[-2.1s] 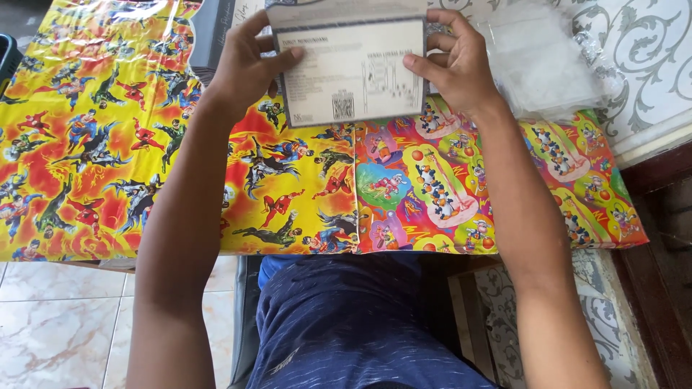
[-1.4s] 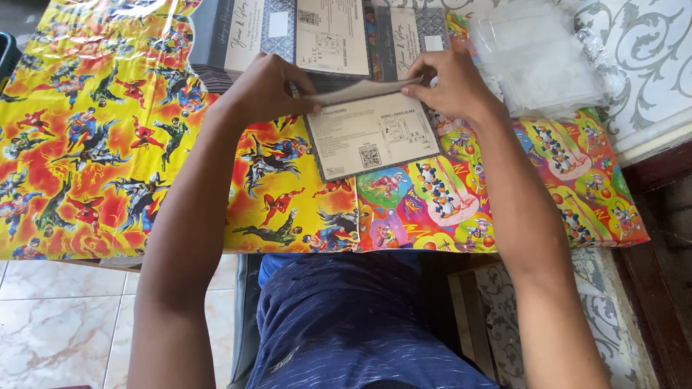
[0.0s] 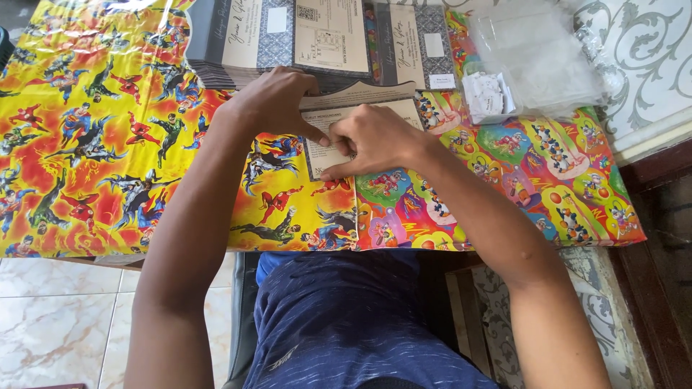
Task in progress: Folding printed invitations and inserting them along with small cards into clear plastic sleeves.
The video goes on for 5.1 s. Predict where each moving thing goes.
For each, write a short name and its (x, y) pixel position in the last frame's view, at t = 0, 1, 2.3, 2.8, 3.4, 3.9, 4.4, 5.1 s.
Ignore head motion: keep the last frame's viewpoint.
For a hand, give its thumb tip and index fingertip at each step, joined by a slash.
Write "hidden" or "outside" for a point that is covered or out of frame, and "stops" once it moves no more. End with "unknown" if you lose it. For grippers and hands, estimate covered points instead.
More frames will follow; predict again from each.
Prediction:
left hand: (327, 148)/(304, 107) (328, 149)/(315, 98) (325, 149)/(317, 95) (326, 149)/(316, 95) (326, 148)/(315, 97) (326, 149)/(314, 96) (325, 148)/(313, 98) (324, 146)/(310, 101)
right hand: (324, 180)/(348, 157) (334, 178)/(366, 162) (440, 165)/(447, 126) (436, 167)/(443, 136) (404, 169)/(421, 143) (356, 175)/(396, 160) (311, 180)/(374, 167) (303, 180)/(368, 169)

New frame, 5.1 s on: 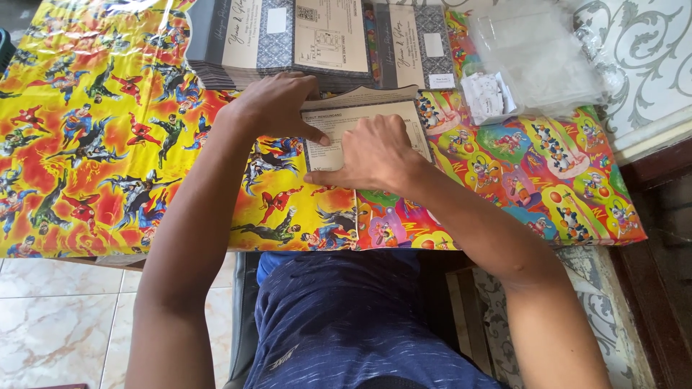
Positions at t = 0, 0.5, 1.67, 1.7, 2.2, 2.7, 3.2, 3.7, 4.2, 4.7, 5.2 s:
left hand: (324, 146)/(309, 101) (325, 148)/(313, 99) (327, 144)/(326, 95) (327, 144)/(326, 95) (329, 143)/(326, 95) stops
right hand: (303, 179)/(368, 169) (305, 178)/(369, 169) (438, 156)/(443, 128) (438, 155)/(444, 128) (433, 157)/(442, 134) (413, 161)/(424, 143) (377, 168)/(401, 152) (337, 175)/(377, 167) (306, 172)/(360, 168) (320, 176)/(362, 164) (390, 169)/(398, 148)

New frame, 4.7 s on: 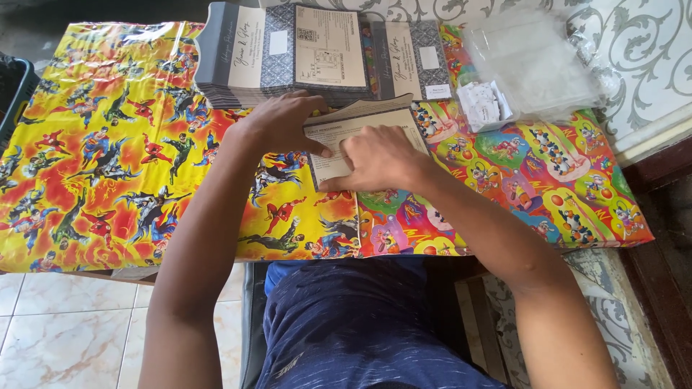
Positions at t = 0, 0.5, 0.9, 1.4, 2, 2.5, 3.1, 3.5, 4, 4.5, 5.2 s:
grey and cream printed invitation: (367, 143) (367, 142) (366, 142) (369, 147) (382, 161) (389, 169) stops
left hand: (329, 156)/(327, 113) (329, 156)/(327, 114) (330, 155)/(327, 112) (332, 164)/(335, 116) (350, 175)/(352, 140) (336, 173)/(345, 152) (332, 172)/(325, 150) (320, 171)/(312, 146) stops
right hand: (320, 186)/(361, 173) (388, 177)/(395, 157) (431, 163)/(439, 133) (398, 100)/(406, 98) (371, 115)/(388, 124) (380, 124)/(396, 127) (341, 147)/(367, 147) (340, 147)/(365, 147) (323, 161)/(349, 154) (322, 161)/(350, 154) (322, 160)/(361, 149)

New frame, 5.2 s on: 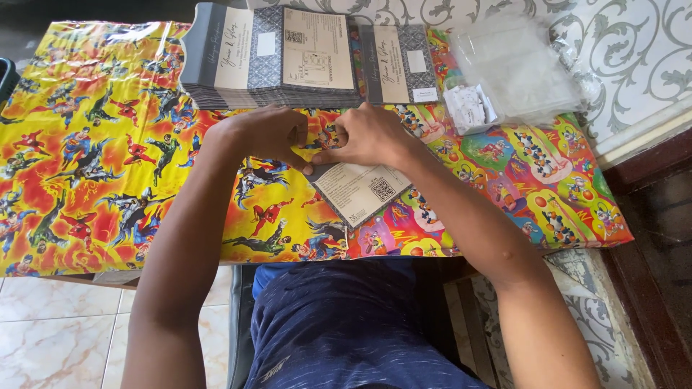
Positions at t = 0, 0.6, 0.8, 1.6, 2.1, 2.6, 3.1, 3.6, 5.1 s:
left hand: (310, 174)/(301, 148) (308, 175)/(290, 147) (309, 175)/(285, 145) (306, 173)/(299, 150) stops
right hand: (309, 162)/(348, 152) (388, 112)/(426, 97) (388, 112)/(418, 102) (311, 156)/(341, 152) (311, 164)/(337, 157) (307, 166)/(333, 159) (311, 165)/(339, 154) (364, 129)/(392, 117) (307, 164)/(332, 157)

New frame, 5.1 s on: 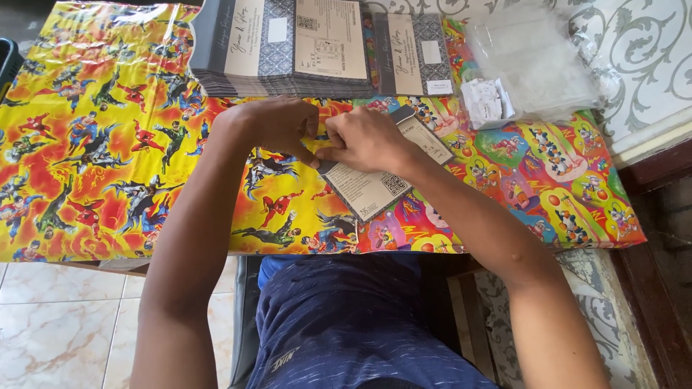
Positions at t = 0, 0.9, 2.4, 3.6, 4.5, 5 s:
grey and cream printed invitation: (385, 162) (384, 163) (385, 162) (385, 162) (386, 128) (390, 38)
left hand: (312, 168)/(311, 139) (313, 169)/(312, 138) (316, 170)/(310, 138) (314, 169)/(328, 148) (320, 132)/(332, 125) (349, 79)/(346, 92)
right hand: (318, 155)/(344, 149) (315, 154)/(346, 153) (392, 110)/(420, 100) (378, 140)/(387, 121) (387, 97)/(397, 79) (425, 31)/(435, 44)

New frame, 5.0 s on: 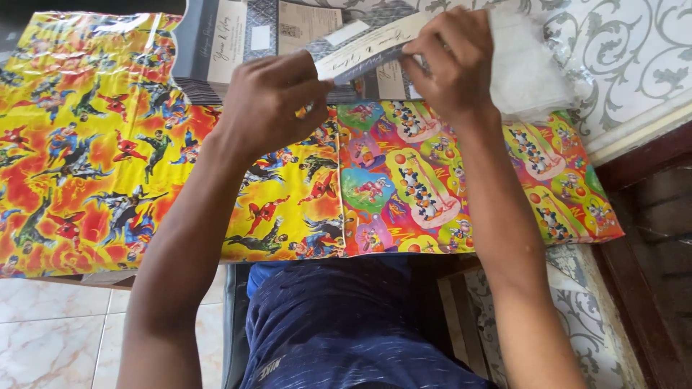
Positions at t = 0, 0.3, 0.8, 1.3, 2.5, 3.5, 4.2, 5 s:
grey and cream printed invitation: (368, 45) (351, 103) (359, 119) (359, 122) stops
left hand: (329, 85)/(326, 98) (362, 149)/(340, 149) (348, 181)/(354, 170) (336, 174)/(335, 129) (329, 169)/(335, 127) stops
right hand: (402, 38)/(412, 51) (395, 117)/(388, 112) (371, 156)/(380, 135) (360, 167)/(377, 145) (328, 188)/(376, 153) (361, 167)/(388, 145) (422, 139)/(436, 116) (442, 123)/(441, 121)

